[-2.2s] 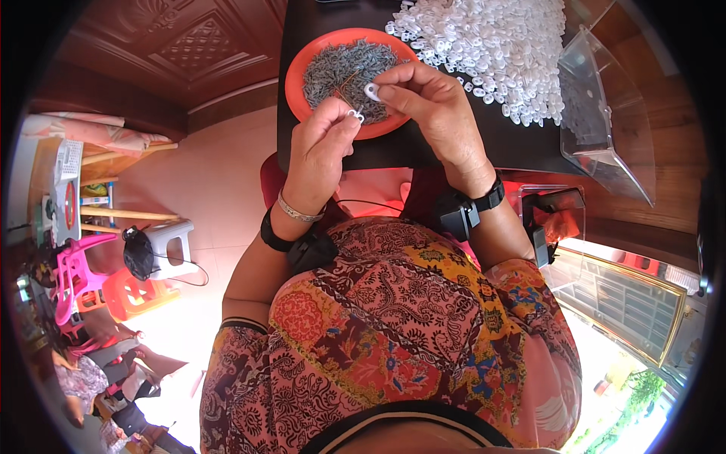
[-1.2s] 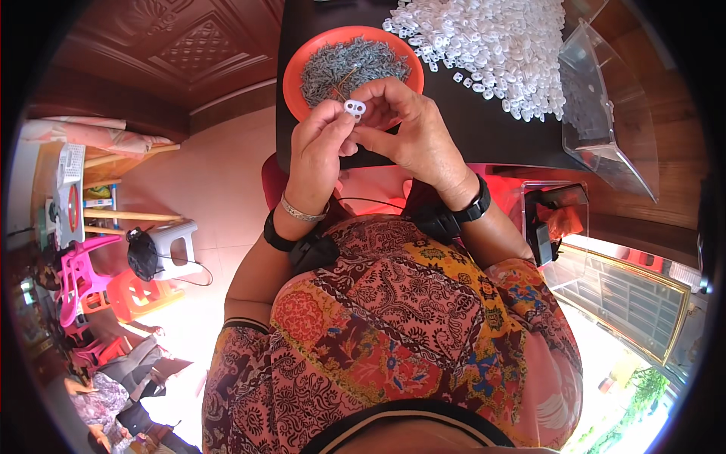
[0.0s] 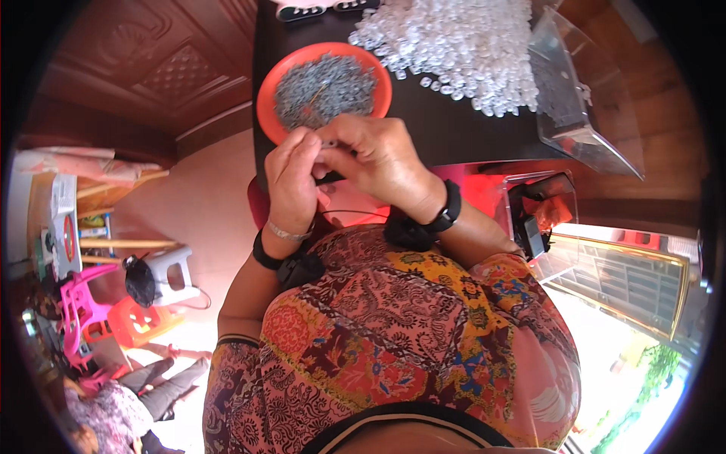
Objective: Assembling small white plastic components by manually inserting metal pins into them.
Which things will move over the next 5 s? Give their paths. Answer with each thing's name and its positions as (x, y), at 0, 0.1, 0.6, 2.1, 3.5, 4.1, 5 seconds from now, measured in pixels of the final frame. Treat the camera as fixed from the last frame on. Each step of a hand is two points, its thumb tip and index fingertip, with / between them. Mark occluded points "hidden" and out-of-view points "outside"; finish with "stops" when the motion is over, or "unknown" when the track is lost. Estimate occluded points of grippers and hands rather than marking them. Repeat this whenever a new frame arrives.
white plastic base piece: hidden hidden hidden (277, 132) (330, 121) (302, 110) (302, 102)
left hand: (310, 134)/(325, 153) (309, 134)/(325, 149) (310, 136)/(327, 144) (277, 136)/(294, 140) (326, 126)/(329, 125) (299, 115)/(316, 120) (299, 106)/(316, 112)
right hand: (321, 158)/(327, 146) (327, 151)/(332, 138) (521, 35)/(528, 24) (332, 114)/(330, 104) (316, 92)/(333, 106) (316, 106)/(317, 113) (334, 96)/(338, 101)

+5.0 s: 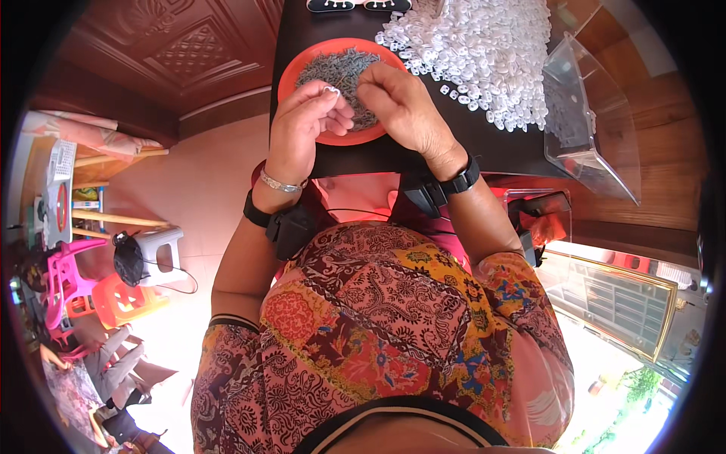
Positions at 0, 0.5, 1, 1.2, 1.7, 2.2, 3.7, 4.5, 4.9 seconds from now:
white plastic base piece: (331, 90) (353, 103) (329, 87) (334, 88) (342, 106) (342, 109) (337, 124) (353, 121) (337, 118)
left hand: (328, 94)/(343, 102) (353, 108)/(352, 106) (328, 91)/(340, 97) (334, 92)/(342, 102) (340, 110)/(337, 121) (342, 114)/(334, 125) (335, 127)/(332, 142) (349, 122)/(362, 131) (335, 121)/(348, 132)
right hand: (363, 89)/(365, 95) (359, 89)/(360, 105) (363, 89)/(362, 89) (368, 86)/(368, 85) (357, 103)/(355, 102) (357, 105)/(357, 102) (459, 98)/(463, 94) (373, 108)/(365, 100) (368, 107)/(368, 103)

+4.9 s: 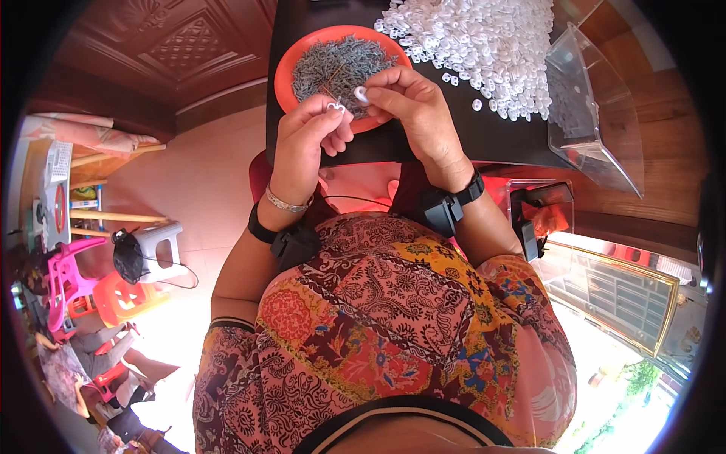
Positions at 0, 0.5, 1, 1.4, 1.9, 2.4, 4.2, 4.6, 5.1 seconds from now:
white plastic base piece: (337, 107) (342, 114) (346, 116) (354, 116) (351, 123) (344, 120) (332, 106) (334, 121) (329, 133)
white plastic cap piece: (362, 94) (351, 99) (348, 108) (353, 107) (352, 113) (343, 111) (332, 97) (334, 112) (329, 124)
left hand: (335, 110)/(348, 120) (344, 116)/(348, 130) (347, 120)/(354, 132) (343, 112)/(360, 120) (336, 107)/(352, 120) (327, 108)/(343, 124) (317, 94)/(330, 111) (316, 106)/(324, 129) (310, 125)/(323, 139)
right hand: (369, 95)/(368, 90) (363, 97)/(359, 92) (359, 111)/(358, 105) (354, 126)/(359, 104) (349, 136)/(349, 103) (348, 133)/(344, 102) (327, 122)/(330, 89) (327, 136)/(329, 106) (323, 150)/(319, 116)

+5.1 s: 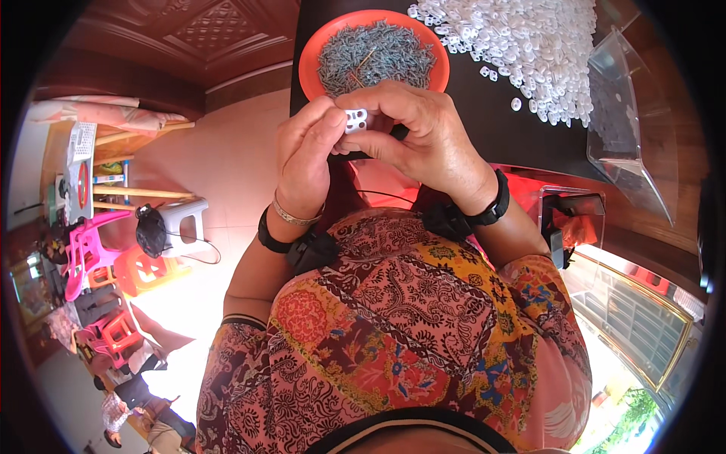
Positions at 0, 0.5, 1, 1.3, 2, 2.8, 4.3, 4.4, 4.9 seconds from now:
white plastic base piece: (356, 125) (356, 121) (358, 129) (358, 126) (361, 129) (387, 108) hidden hidden hidden
white plastic cap piece: (356, 116) (353, 111) (356, 117) (357, 115) (361, 121) (387, 103) hidden hidden hidden
white plastic base piece: hidden hidden hidden hidden hidden hidden (391, 106) (377, 120) (348, 120)
left hand: (336, 116)/(350, 131) (339, 110)/(356, 121) (339, 116)/(361, 111) (341, 113)/(356, 125) (344, 117)/(358, 134) (341, 114)/(357, 127) (366, 117)/(383, 131) (364, 114)/(383, 130) (346, 119)/(358, 127)
right hand: (349, 144)/(346, 107) (351, 139)/(336, 102) (353, 144)/(337, 105) (356, 138)/(341, 107) (350, 149)/(354, 118) (395, 113)/(404, 94) (419, 108)/(412, 99) (397, 127)/(389, 119) (368, 129)/(370, 122)

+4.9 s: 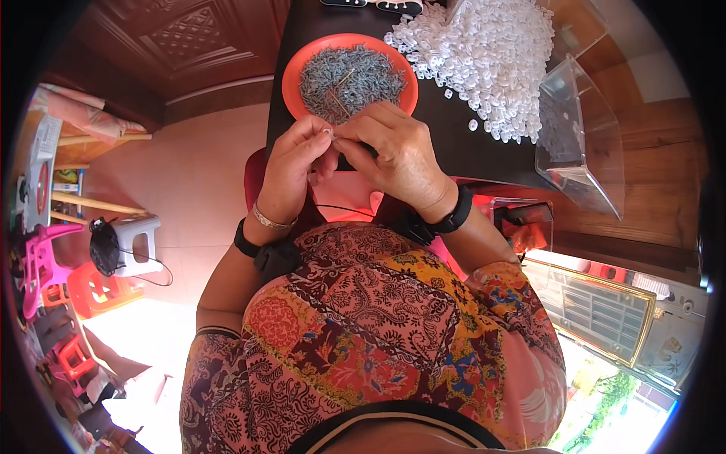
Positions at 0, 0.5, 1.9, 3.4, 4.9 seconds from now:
white plastic base piece: (328, 133) (310, 130) (324, 127) (367, 88) (352, 79)
left hand: (326, 132)/(334, 140) (304, 126)/(311, 137) (318, 126)/(323, 139) (363, 91)/(360, 93) (346, 77)/(353, 87)
right hand: (346, 142)/(349, 136) (372, 103)/(374, 95) (362, 89)/(364, 83) (369, 78)/(372, 94) (362, 87)/(360, 89)

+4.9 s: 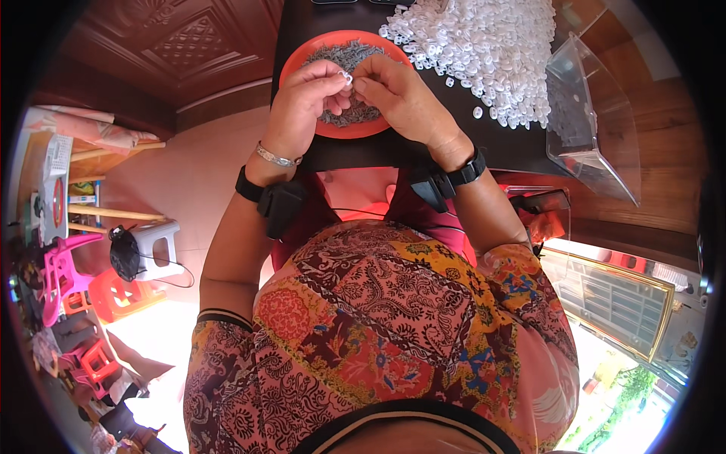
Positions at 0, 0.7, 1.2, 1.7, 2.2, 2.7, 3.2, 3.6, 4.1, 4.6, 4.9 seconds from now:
white plastic base piece: (346, 77) (328, 66) (314, 89) (331, 92) (324, 96) (327, 103) (329, 113) (347, 130) (356, 139) (357, 142) (357, 148)
small metal pin: hidden hidden hidden hidden (426, 158) (427, 164) (415, 140) (403, 118) (361, 124) (354, 130) hidden
left hand: (339, 76)/(348, 85) (318, 68)/(329, 75) (306, 88)/(318, 95) (323, 93)/(330, 105) (320, 95)/(327, 106) (318, 101)/(328, 115) (319, 113)/(329, 124) (341, 129)/(348, 142) (353, 142)/(352, 151) stops
right hand: (358, 84)/(357, 86) (370, 66)/(369, 55) (361, 108)/(360, 104) (368, 73)/(368, 61) (440, 145)/(436, 134) (436, 164)/(436, 159) (442, 160)/(441, 156) (416, 125)/(410, 115) (370, 121)/(364, 126) (364, 126)/(361, 138) (357, 134)/(363, 145)

